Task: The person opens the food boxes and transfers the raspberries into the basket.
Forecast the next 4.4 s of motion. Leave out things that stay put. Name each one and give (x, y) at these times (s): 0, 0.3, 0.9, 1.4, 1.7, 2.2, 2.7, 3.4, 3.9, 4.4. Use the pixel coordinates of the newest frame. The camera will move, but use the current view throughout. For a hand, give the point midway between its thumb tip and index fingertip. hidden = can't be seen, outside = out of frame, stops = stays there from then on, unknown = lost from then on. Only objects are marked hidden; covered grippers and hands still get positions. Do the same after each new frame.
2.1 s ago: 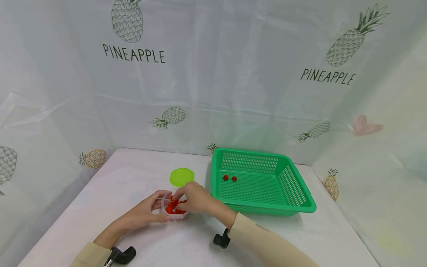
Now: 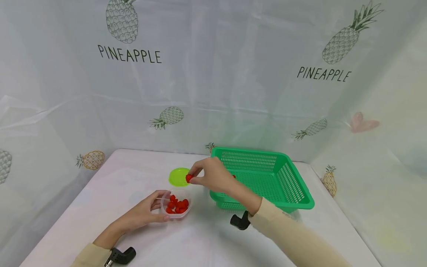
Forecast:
red raspberry: (189, 178) (210, 160) (237, 156) (238, 163) (237, 167) (237, 173) (237, 177) stops
right hand: (189, 182) (211, 165) (239, 158) (240, 164) (240, 168) (240, 174) (240, 177) (240, 176) (233, 164) (211, 172)

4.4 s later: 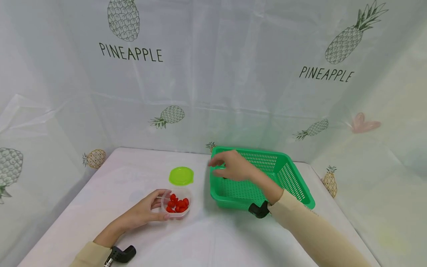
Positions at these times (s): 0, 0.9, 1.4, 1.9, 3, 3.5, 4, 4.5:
red raspberry: hidden (172, 197) (172, 197) (173, 197) (176, 194) (190, 181) (223, 154) (239, 160)
right hand: (212, 172) (175, 197) (175, 198) (173, 199) (176, 196) (191, 184) (226, 157) (241, 162)

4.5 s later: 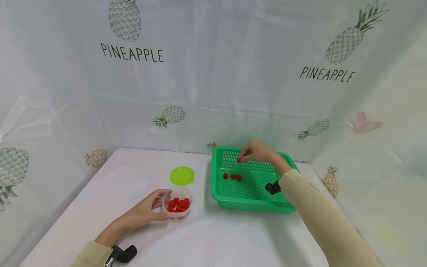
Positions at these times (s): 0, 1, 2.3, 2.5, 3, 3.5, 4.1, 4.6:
red raspberry: (240, 160) (245, 175) (243, 178) stops
right hand: (242, 162) (248, 176) (248, 171) (246, 168) (233, 170) (220, 176) (196, 190) (183, 201)

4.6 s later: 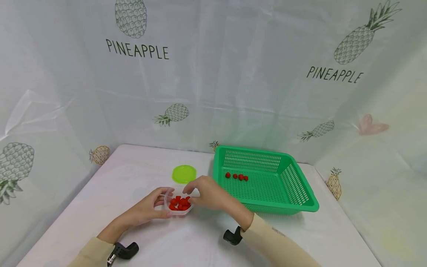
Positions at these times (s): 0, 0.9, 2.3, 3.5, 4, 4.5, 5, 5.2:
red raspberry: hidden (182, 201) (220, 160) (249, 168) (250, 175) (251, 178) stops
right hand: (186, 199) (183, 205) (220, 164) (251, 169) (252, 177) stops

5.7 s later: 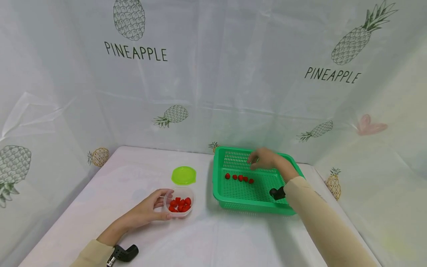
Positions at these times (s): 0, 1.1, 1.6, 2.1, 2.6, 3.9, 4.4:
right hand: (251, 167) (216, 177) (187, 193) (175, 200) stops

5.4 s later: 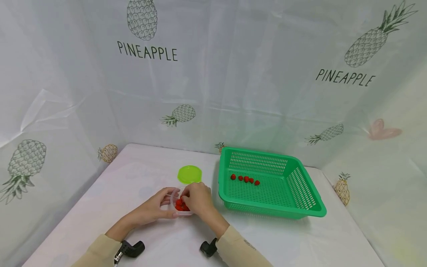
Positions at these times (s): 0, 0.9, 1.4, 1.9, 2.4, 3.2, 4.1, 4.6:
red raspberry: hidden (211, 178) (250, 160) (263, 167) (265, 174) (263, 183) stops
right hand: (181, 199) (211, 181) (252, 161) (266, 168) (269, 175) (267, 184) (268, 176) (248, 164)

